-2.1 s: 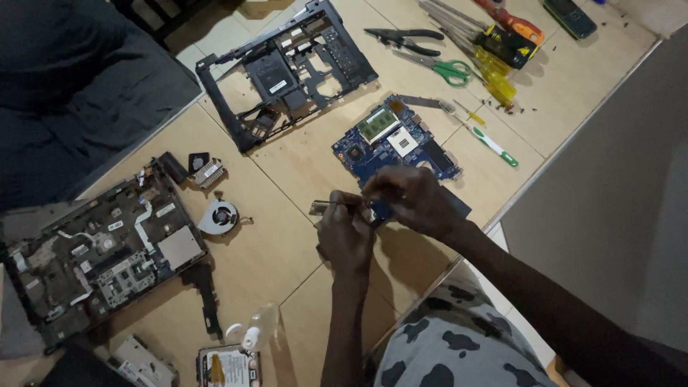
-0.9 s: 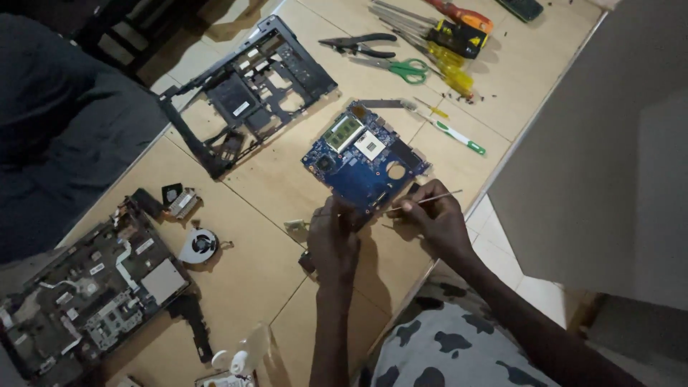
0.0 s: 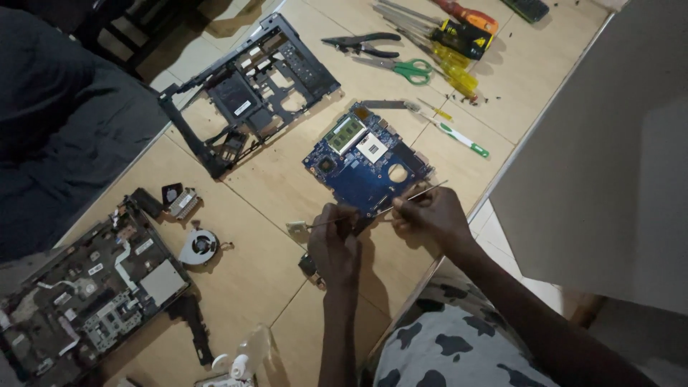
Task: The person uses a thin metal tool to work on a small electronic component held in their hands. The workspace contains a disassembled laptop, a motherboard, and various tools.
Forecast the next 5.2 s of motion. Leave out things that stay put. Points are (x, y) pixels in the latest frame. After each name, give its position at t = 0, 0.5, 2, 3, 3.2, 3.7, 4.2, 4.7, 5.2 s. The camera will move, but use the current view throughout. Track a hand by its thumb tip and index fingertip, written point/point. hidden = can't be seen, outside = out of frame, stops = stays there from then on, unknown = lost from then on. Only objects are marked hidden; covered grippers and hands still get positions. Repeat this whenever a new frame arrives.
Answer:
thin metal tool: (414, 197) (414, 202) (413, 216) (377, 260) (374, 255) (375, 258) (381, 251) (377, 253) (383, 255)
thin metal tool: (327, 223) (325, 230) (327, 229) (304, 290) (305, 287) (304, 289) (307, 289) stops
left hand: (349, 231)/(358, 219) (349, 232)/(352, 222) (354, 237)/(356, 219) (327, 263)/(320, 261) (329, 259)/(323, 260) (328, 261)/(325, 263) (327, 260)/(328, 265) (328, 257)/(329, 262) (328, 261)/(328, 260)
right hand: (397, 195)/(402, 199) (394, 201)/(404, 201) (390, 212)/(394, 218) (354, 255)/(371, 265) (349, 250)/(367, 257) (351, 254)/(369, 262) (356, 249)/(376, 250) (351, 246)/(370, 255) (355, 250)/(375, 254)

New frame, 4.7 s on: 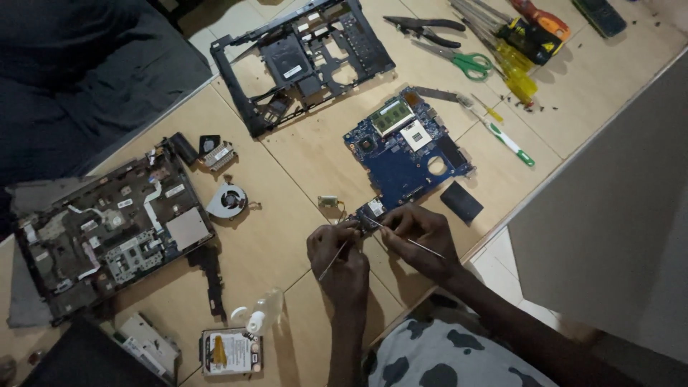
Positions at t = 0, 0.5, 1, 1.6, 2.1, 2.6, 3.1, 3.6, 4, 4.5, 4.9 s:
thin metal tool: (407, 239) (413, 241) (412, 228) (409, 223) (408, 228) (406, 231) (408, 231) (410, 245) (381, 259) (387, 253) (387, 249)
thin metal tool: (333, 261) (332, 260) (331, 260) (331, 257) (326, 253) (330, 265) (337, 275) (323, 279) (326, 279) (333, 284) (332, 282)
left hand: (355, 234)/(356, 238) (354, 239)/(356, 236) (353, 243)/(353, 234) (355, 235)/(355, 234) (351, 229)/(351, 232) (354, 235)/(350, 240) (352, 235)/(354, 244) (338, 245)/(338, 251) (340, 243)/(343, 250) stops
right hand: (381, 227)/(400, 239) (385, 232)/(405, 239) (383, 216)/(401, 225) (380, 216)/(399, 225) (379, 224)/(399, 228) (381, 227)/(400, 231) (380, 228)/(397, 230) (380, 238)/(397, 243) (359, 255)/(374, 262) (364, 242)/(383, 257) (366, 239)/(382, 250)

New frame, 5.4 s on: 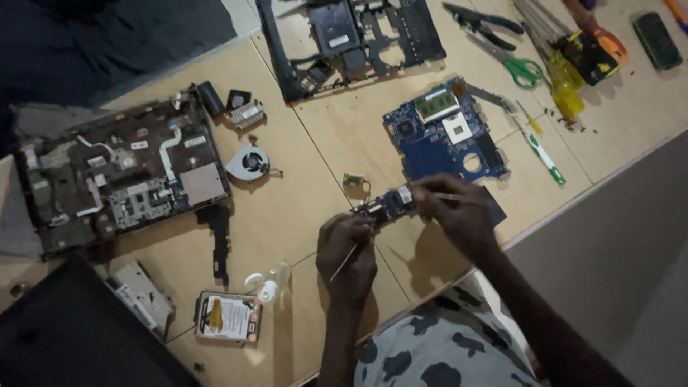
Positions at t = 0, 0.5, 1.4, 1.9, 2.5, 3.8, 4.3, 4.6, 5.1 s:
thin metal tool: (445, 196) (423, 188) (385, 175) hidden hidden hidden hidden hidden hidden
left hand: (369, 224)/(373, 237) (360, 222)/(372, 225) (358, 210)/(366, 218) (357, 210)/(363, 219) (352, 211)/(360, 222) stops
right hand: (414, 194)/(414, 190) (383, 176)/(384, 184) (374, 180)/(374, 188) (371, 185)/(371, 190) (380, 179)/(379, 188) (376, 181)/(377, 188) (372, 184)/(373, 191) (381, 178)/(377, 184) (384, 189)/(380, 189)

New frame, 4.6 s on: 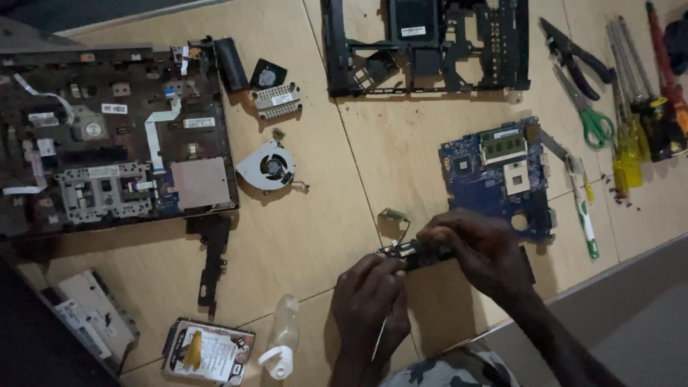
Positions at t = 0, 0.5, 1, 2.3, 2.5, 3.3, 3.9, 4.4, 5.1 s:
thin metal tool: hidden hidden hidden (454, 219) (453, 225) (458, 231) (458, 232) (469, 234) (475, 239)
thin metal tool: (381, 334) (382, 332) (383, 333) (375, 318) stops
left hand: (396, 273)/(402, 287) (398, 273)/(404, 286) (399, 274)/(405, 287) (401, 268)/(403, 276) (404, 270)/(408, 278) (394, 270)/(408, 274) (398, 268)/(405, 279) stops
right hand: (434, 230)/(423, 232) (436, 246)/(426, 239) (438, 248)/(426, 240) (431, 225)/(421, 233) (435, 230)/(422, 240) (442, 232)/(430, 234) (439, 229)/(427, 236) (446, 236)/(436, 239) (452, 242)/(440, 238)

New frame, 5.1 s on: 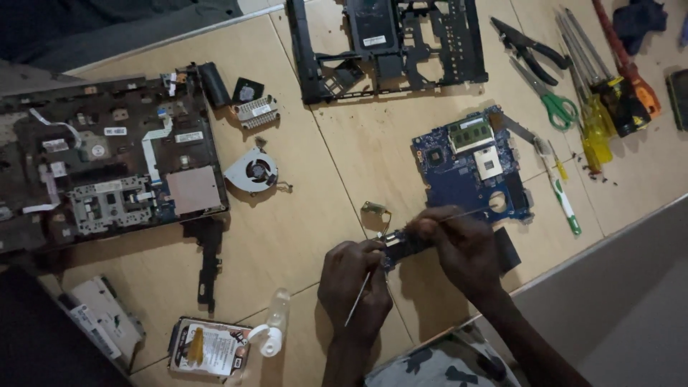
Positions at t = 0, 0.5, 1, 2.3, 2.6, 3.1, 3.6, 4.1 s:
thin metal tool: (445, 219) hidden hidden (428, 260) (439, 257) (432, 260) (435, 256) (431, 253)
thin metal tool: (358, 298) (357, 299) (358, 299) (351, 312) (352, 314) (354, 316) (360, 315) (350, 311)
left hand: (376, 253)/(382, 261) (373, 254)/(379, 264) (374, 262)/(383, 270) (372, 277)/(377, 277) (371, 274)/(378, 276) (372, 272)/(381, 272) (377, 271)/(379, 273) (371, 274)/(375, 276)
right hand: (424, 223)/(414, 223) (415, 226)/(410, 225) (419, 234)/(413, 230) (410, 257)/(403, 250) (412, 254)/(403, 247) (413, 258)/(405, 248) (408, 257)/(403, 247) (412, 253)/(402, 246)

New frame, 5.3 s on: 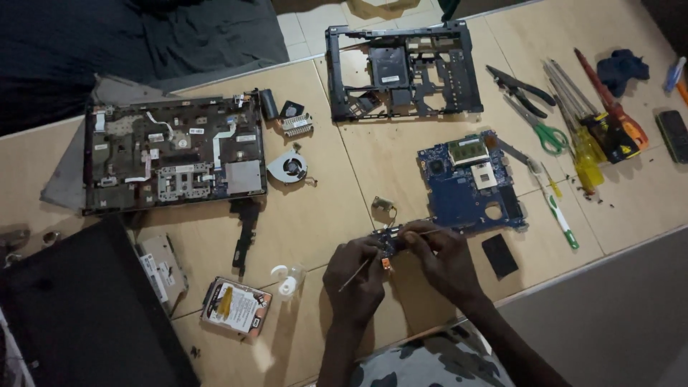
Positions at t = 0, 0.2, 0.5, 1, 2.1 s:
thin metal tool: (427, 232) (429, 231) (437, 218) (426, 222) (428, 244)
right hand: (406, 233)/(400, 236) (407, 234)/(400, 231) (418, 220)/(408, 229) (403, 224)/(394, 226) (414, 244)/(410, 240)

